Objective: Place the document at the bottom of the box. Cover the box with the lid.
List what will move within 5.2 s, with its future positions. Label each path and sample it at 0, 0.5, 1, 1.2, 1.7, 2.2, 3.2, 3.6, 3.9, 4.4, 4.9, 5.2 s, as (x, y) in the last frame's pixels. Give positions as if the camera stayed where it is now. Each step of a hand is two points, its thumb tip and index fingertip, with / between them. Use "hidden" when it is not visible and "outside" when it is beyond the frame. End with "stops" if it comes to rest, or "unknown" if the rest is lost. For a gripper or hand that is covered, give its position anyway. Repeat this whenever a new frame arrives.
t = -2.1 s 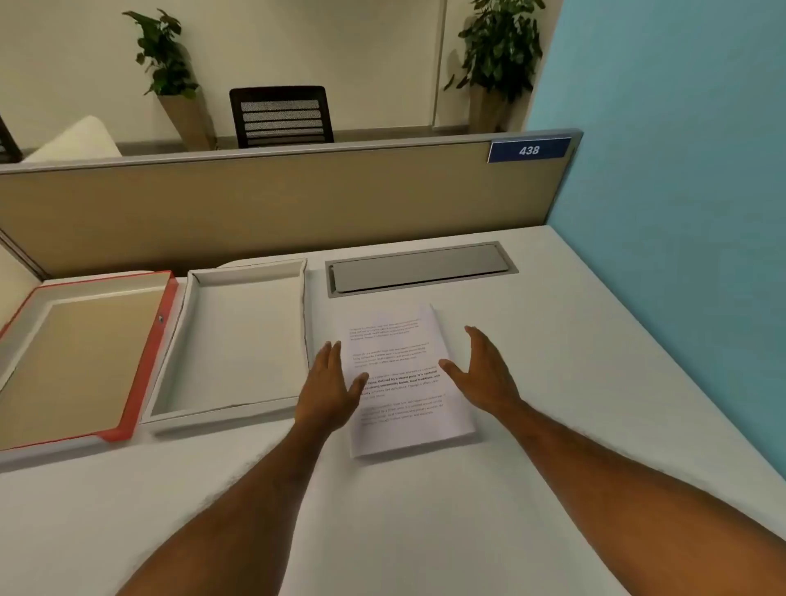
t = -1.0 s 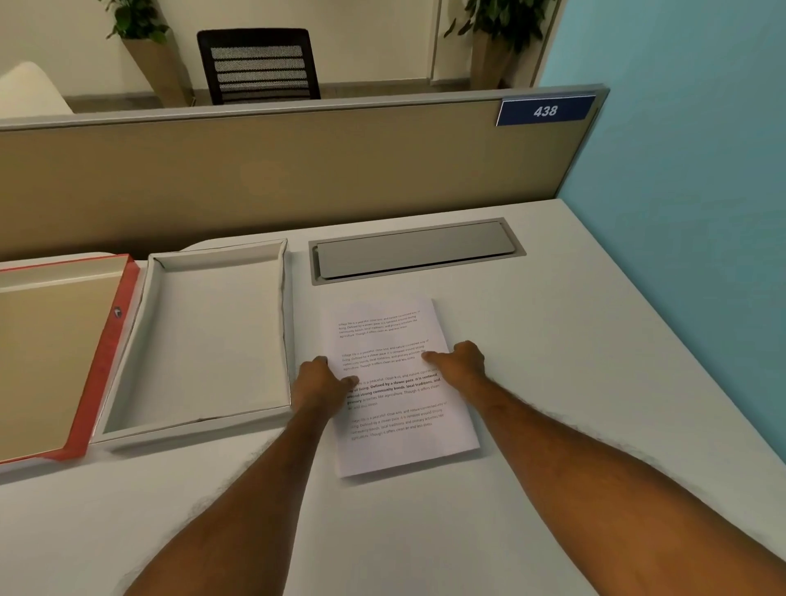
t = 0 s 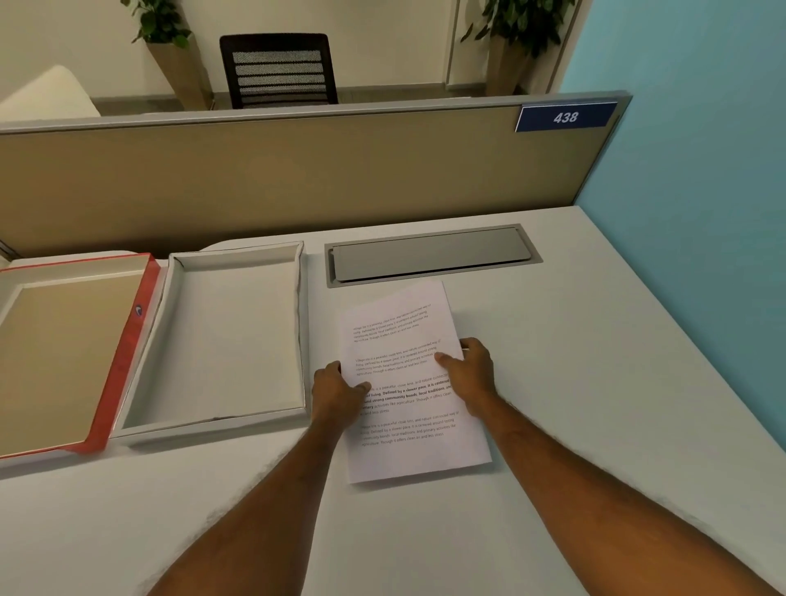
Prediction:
stack of printed white paper: (405, 381) (425, 367) (412, 409) (414, 432) (413, 447) (416, 453) (330, 396) (241, 381) (203, 330) (221, 327) (217, 332) (208, 338)
left hand: (372, 380)/(349, 371) (380, 359)/(366, 350) (354, 421)/(339, 402) (340, 409)/(338, 377) (298, 352)/(329, 343) (346, 435)/(326, 410) (253, 397)/(250, 409) (171, 371)/(170, 388) (145, 321)/(141, 338) (178, 315)/(170, 329) (188, 332)/(174, 344) (177, 343)/(162, 327)
right hand: (438, 354)/(449, 347) (470, 354)/(482, 338) (461, 401)/(480, 375) (478, 388)/(489, 357) (519, 340)/(499, 342) (473, 419)/(493, 400) (383, 382)/(392, 375) (290, 360)/(306, 356) (247, 312)/(271, 313) (257, 313)/(276, 312) (244, 336)/(266, 323) (223, 340)/(251, 314)

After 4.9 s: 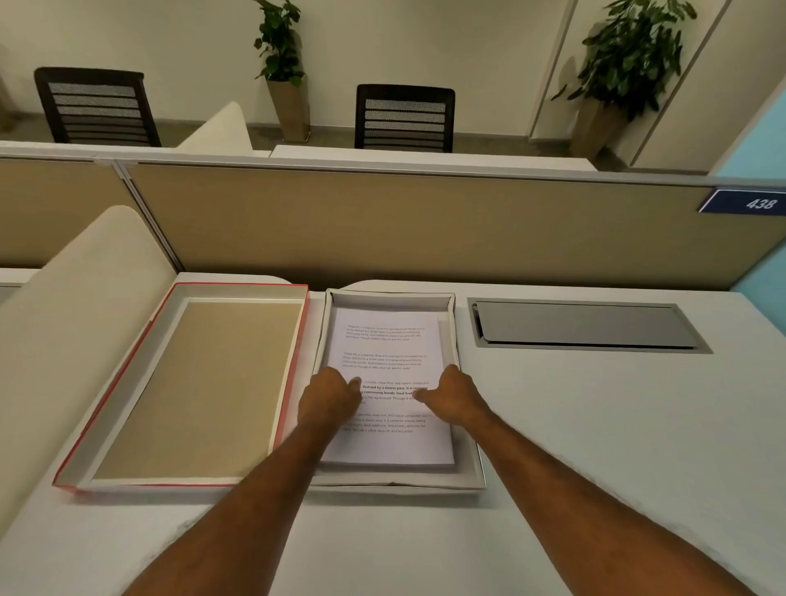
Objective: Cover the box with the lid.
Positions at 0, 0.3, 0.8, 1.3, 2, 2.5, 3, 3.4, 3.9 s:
red-edged box lid: (206, 377) (206, 377) (206, 377) (216, 377) (212, 360) (213, 332) (283, 311) (326, 317) (363, 330)
left hand: (358, 379)/(343, 388) (361, 394)/(340, 371) (235, 445)/(195, 413) (145, 462)/(45, 470) (120, 456)/(61, 447) (119, 402)/(81, 411) (268, 406)/(214, 362) (358, 445)/(322, 367) (288, 402)/(293, 412)
right hand: (414, 393)/(429, 380) (404, 398)/(425, 372) (288, 447)/(313, 390) (218, 478)/(281, 409) (230, 469)/(269, 396) (263, 445)/(306, 386) (233, 310)/(259, 315) (328, 338)/(362, 321) (427, 350)/(433, 346)

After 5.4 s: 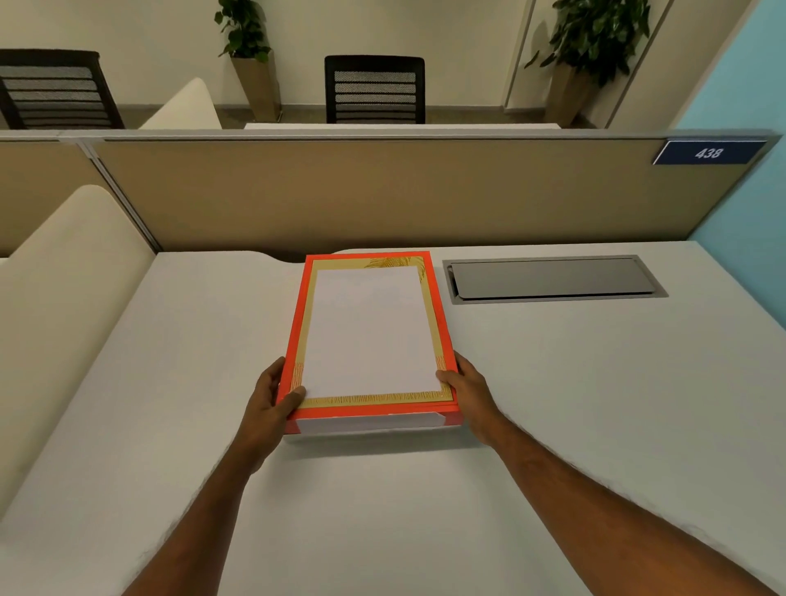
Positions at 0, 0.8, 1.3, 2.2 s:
left hand: (300, 387)/(286, 360) (338, 313)/(327, 298) (344, 311)/(332, 293) (362, 356)/(351, 328)
right hand: (438, 372)/(439, 353) (407, 296)/(419, 280) (404, 300)/(416, 283) (391, 350)/(406, 317)

